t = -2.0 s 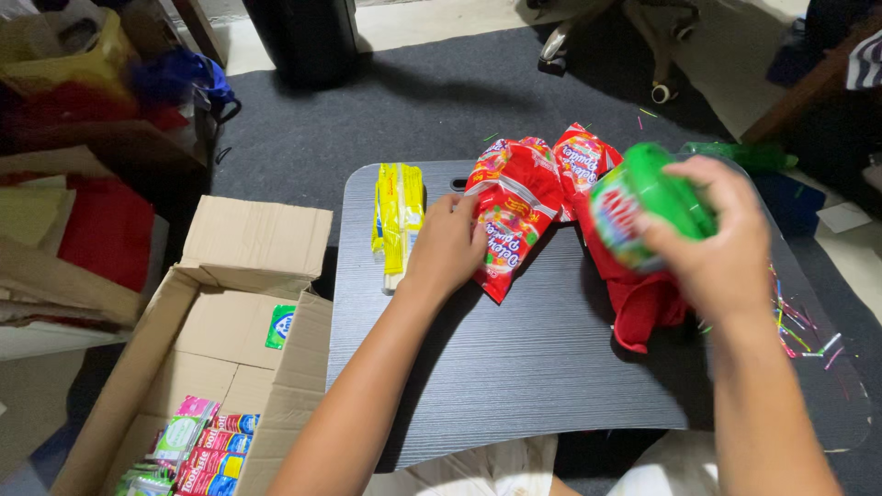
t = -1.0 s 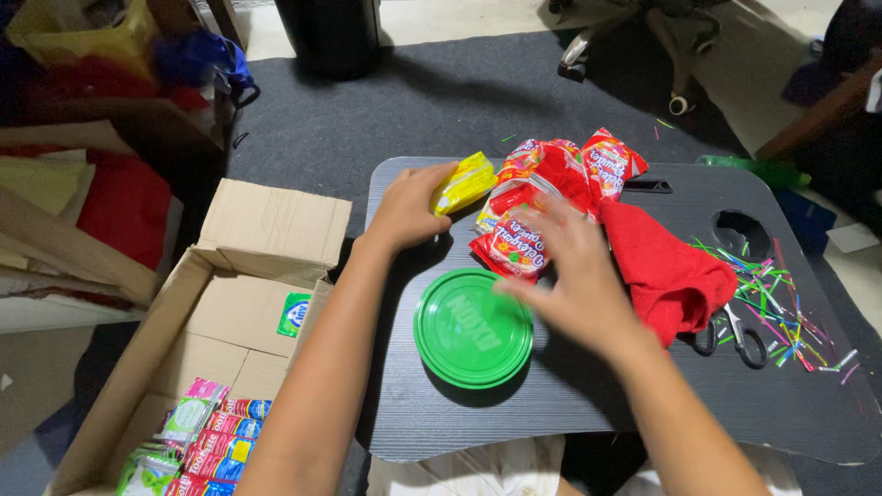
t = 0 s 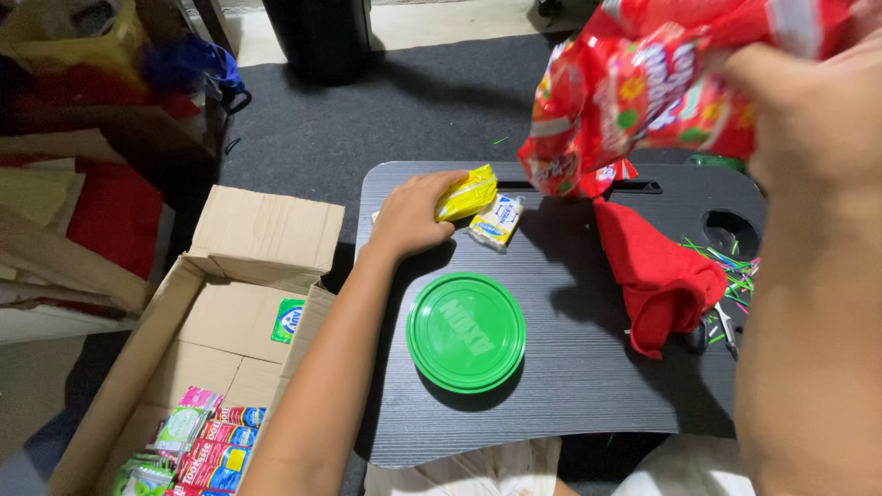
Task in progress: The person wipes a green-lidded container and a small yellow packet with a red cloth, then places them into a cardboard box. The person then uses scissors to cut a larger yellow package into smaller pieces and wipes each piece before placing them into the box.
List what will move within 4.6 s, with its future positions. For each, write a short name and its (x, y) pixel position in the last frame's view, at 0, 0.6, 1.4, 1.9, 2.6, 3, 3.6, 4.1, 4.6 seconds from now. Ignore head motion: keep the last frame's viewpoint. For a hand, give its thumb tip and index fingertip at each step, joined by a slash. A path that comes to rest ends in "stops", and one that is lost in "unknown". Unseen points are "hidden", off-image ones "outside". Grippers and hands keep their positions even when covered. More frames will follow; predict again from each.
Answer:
green-lidded Axion tub: (466, 332) (466, 332) (557, 279) stops
long yellow package: (459, 196) (444, 199) stops
strip of red detergent powder sachets: (661, 94) (595, 175) stops
red cloth: (657, 276) (657, 276) (670, 280) (602, 267) (595, 254) (590, 248) (598, 253) (603, 256) (609, 258)
left hand: (446, 230)/(464, 174) (444, 221)/(442, 169) (556, 342)/(518, 215) (552, 329)/(502, 211) (551, 330)/(515, 214) (549, 332)/(511, 214) (554, 329)/(509, 214) (555, 332)/(515, 215) (553, 333)/(518, 217)
right hand: (725, 69)/(762, 40) (651, 189)/(711, 143) (653, 264)/(646, 226) (577, 291)/(571, 265) (527, 303)/(532, 256) (543, 286)/(545, 246) (533, 286)/(542, 244) (536, 290)/(547, 248) (561, 287)/(559, 260)

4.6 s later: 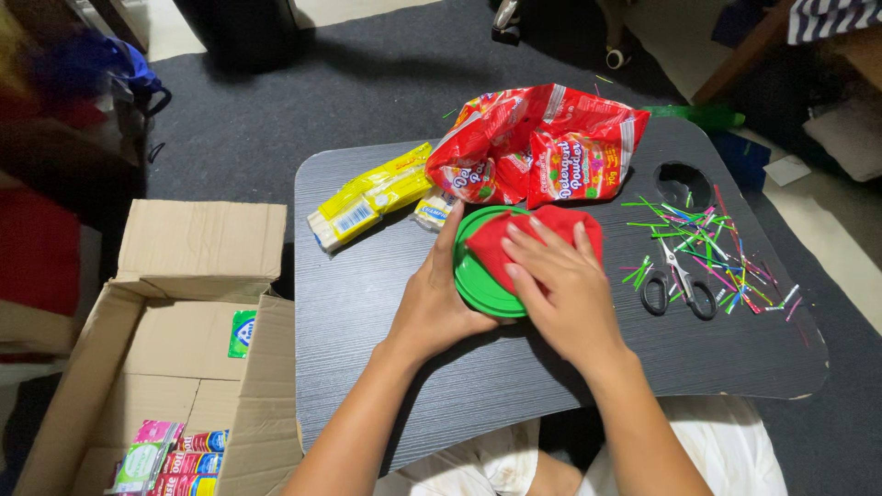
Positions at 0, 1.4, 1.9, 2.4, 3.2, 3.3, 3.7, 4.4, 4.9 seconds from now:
red cloth: (537, 248) (535, 260) (542, 265) (599, 271) (513, 252) (559, 258) stops
left hand: (508, 318)/(454, 203) (511, 311)/(445, 200) (509, 316)/(436, 197) (474, 269)/(447, 206) (455, 265)/(480, 211) (435, 260)/(494, 215) (454, 259)/(487, 209) (413, 239)/(494, 223) (424, 242)/(488, 223)
right hand: (509, 271)/(506, 241) (490, 322)/(482, 286) (534, 278)/(530, 248) (648, 262)/(656, 217) (536, 255)/(555, 200) (584, 222)/(567, 187) (591, 246)/(599, 195) (579, 220)/(560, 182) (574, 221)/(569, 178)

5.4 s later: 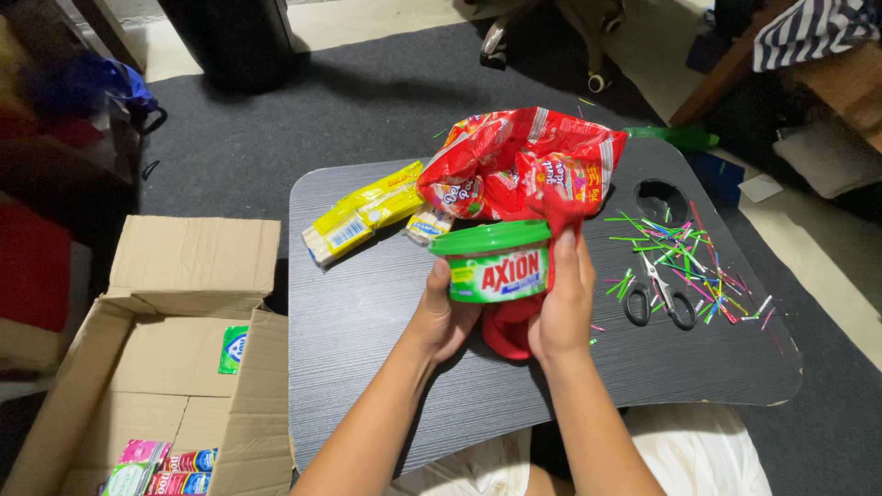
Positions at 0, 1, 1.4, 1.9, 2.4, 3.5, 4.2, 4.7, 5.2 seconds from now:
green-lidded Axion tub: (493, 260) (520, 274) (538, 253) (525, 256) (530, 256) (552, 255) (539, 256) (526, 254) (527, 257)
red cloth: (551, 269) (575, 265) (597, 256) (581, 255) (589, 254) (605, 257) (588, 259) (559, 254) (562, 258)
left hand: (436, 266)/(494, 239) (489, 281)/(500, 235) (486, 231)/(515, 214) (471, 234)/(517, 215) (473, 251)/(527, 229) (514, 267)/(547, 240) (508, 265)/(528, 234) (486, 261)/(504, 220) (482, 246)/(514, 217)
right hand: (566, 229)/(554, 193) (590, 250)/(594, 209) (595, 251)/(641, 200) (578, 242)/(619, 193) (573, 241)/(620, 188) (595, 245)/(634, 197) (562, 278)/(610, 228) (542, 275)/(581, 226) (536, 275)/(577, 228)

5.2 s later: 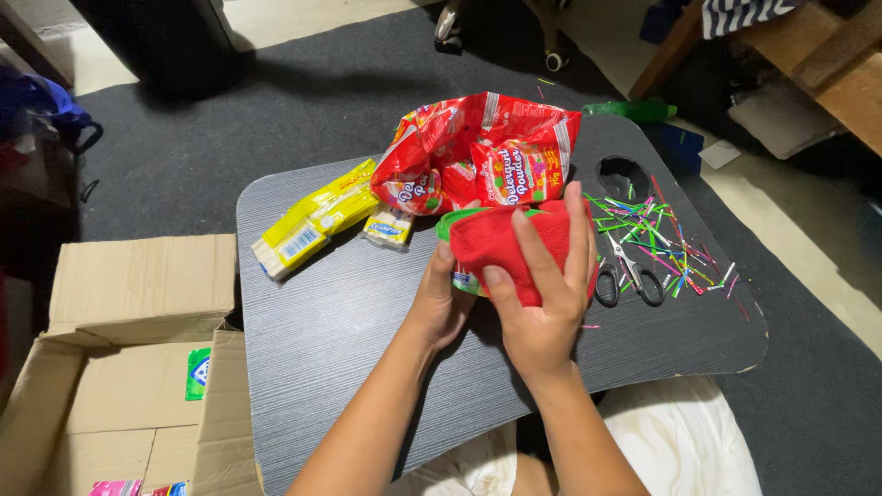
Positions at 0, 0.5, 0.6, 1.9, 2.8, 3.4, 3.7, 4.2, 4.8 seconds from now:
green-lidded Axion tub: (491, 251) (508, 243) (507, 246) (480, 247) (436, 243) (456, 252) (456, 251) (442, 250) (452, 248)
red cloth: (521, 251) (535, 253) (542, 251) (526, 250) stops
left hand: (441, 246)/(476, 210) (458, 249)/(487, 221) (461, 259)/(488, 224) (426, 249)/(484, 222) (357, 231)/(429, 199) (395, 233)/(449, 214) (398, 231)/(447, 210) (434, 251)/(415, 203) (443, 254)/(421, 202)
right hand: (496, 272)/(532, 220) (503, 267)/(536, 219) (504, 265)/(538, 214) (529, 247)/(560, 185) (530, 233)/(544, 195) (448, 282)/(463, 249) (459, 266)/(468, 244) (471, 261)/(475, 232) (489, 258)/(482, 237)

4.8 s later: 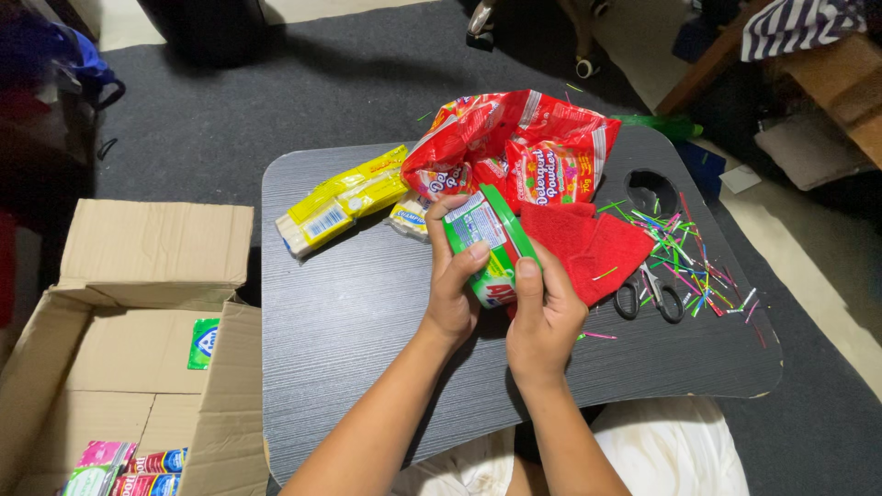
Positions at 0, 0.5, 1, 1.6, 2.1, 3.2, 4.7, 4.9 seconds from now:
green-lidded Axion tub: (489, 247) (491, 248) (489, 249) (495, 274) (495, 273) (490, 252) (468, 225) (461, 235)
left hand: (482, 252)/(461, 197) (483, 251)/(465, 198) (475, 252)/(462, 198) (464, 251)/(492, 207) (467, 249)/(496, 206) (442, 234)/(474, 192) (397, 214)/(465, 189) (378, 210)/(435, 167)
right hand: (527, 261)/(518, 239) (531, 262)/(520, 238) (517, 264)/(515, 235) (508, 199)/(505, 206) (512, 195)/(510, 203) (520, 236)/(526, 211) (529, 247)/(538, 204) (546, 257)/(561, 225)

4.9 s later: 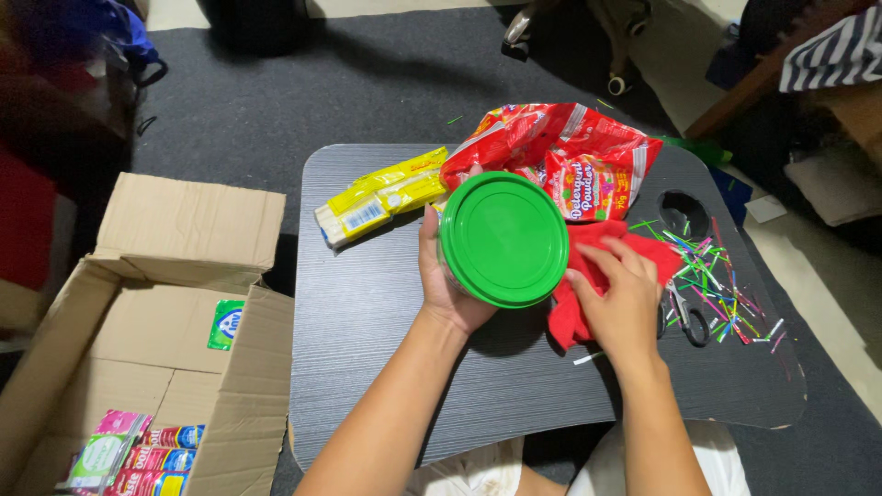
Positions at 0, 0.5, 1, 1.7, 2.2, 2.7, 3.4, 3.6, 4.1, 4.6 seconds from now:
green-lidded Axion tub: (502, 241) (501, 259) (511, 268) (505, 246) (515, 244) (546, 247) (547, 263) (546, 262) (551, 261) (554, 260)
red cloth: (606, 273) (540, 227) (546, 242) (759, 177) (555, 246) (659, 229) (642, 252) (653, 256) stops
left hand: (425, 209)/(481, 173) (462, 222)/(511, 198) (469, 223)/(514, 194) (448, 212)/(494, 181) (442, 211)/(513, 196) (525, 252)/(526, 209) (533, 296)/(522, 205) (531, 294)/(515, 200) (552, 293)/(534, 210) (542, 296)/(528, 203)
right hand: (578, 271)/(596, 241) (505, 280)/(498, 230) (523, 298)/(512, 251) (832, 191)/(806, 150) (522, 306)/(562, 231) (605, 273)/(627, 245) (570, 294)/(594, 247) (568, 299)/(594, 246) (556, 309)/(590, 246) (554, 303)/(588, 242)

